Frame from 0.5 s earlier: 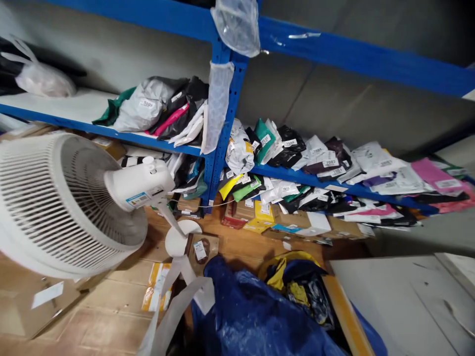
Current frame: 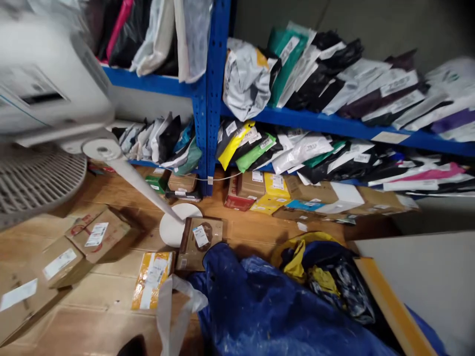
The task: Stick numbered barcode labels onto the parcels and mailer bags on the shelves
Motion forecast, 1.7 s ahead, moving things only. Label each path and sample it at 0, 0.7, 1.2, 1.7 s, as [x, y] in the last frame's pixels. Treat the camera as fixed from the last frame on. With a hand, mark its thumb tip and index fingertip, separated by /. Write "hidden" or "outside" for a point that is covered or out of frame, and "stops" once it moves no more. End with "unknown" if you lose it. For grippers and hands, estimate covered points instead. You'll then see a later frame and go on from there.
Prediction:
strip of numbered barcode labels: hidden [180, 277] [176, 285] [174, 289]
right hand: [174, 297]/[176, 292] [190, 265]/[184, 266] [182, 279]/[185, 275] [180, 282]/[183, 280]

